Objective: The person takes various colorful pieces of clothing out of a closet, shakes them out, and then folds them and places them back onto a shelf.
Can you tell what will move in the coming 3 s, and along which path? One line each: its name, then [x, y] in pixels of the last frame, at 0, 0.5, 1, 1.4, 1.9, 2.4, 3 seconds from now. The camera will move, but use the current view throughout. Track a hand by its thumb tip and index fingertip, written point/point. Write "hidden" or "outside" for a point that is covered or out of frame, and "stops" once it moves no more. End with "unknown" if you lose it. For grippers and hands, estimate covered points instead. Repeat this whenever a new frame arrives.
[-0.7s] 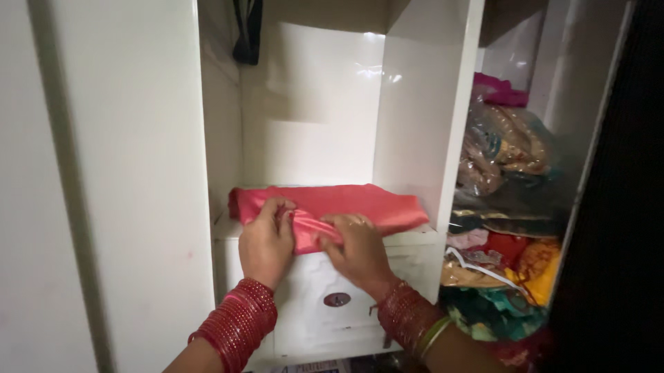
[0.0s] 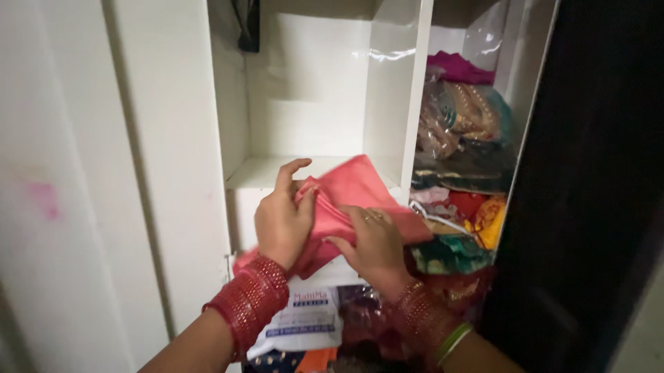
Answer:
pink satin cloth: [337, 209] outside outside hidden hidden hidden hidden
left hand: [312, 187]/[305, 161] [387, 275]/[391, 255] outside unknown
right hand: [327, 240]/[342, 210] [391, 346]/[411, 315] outside unknown

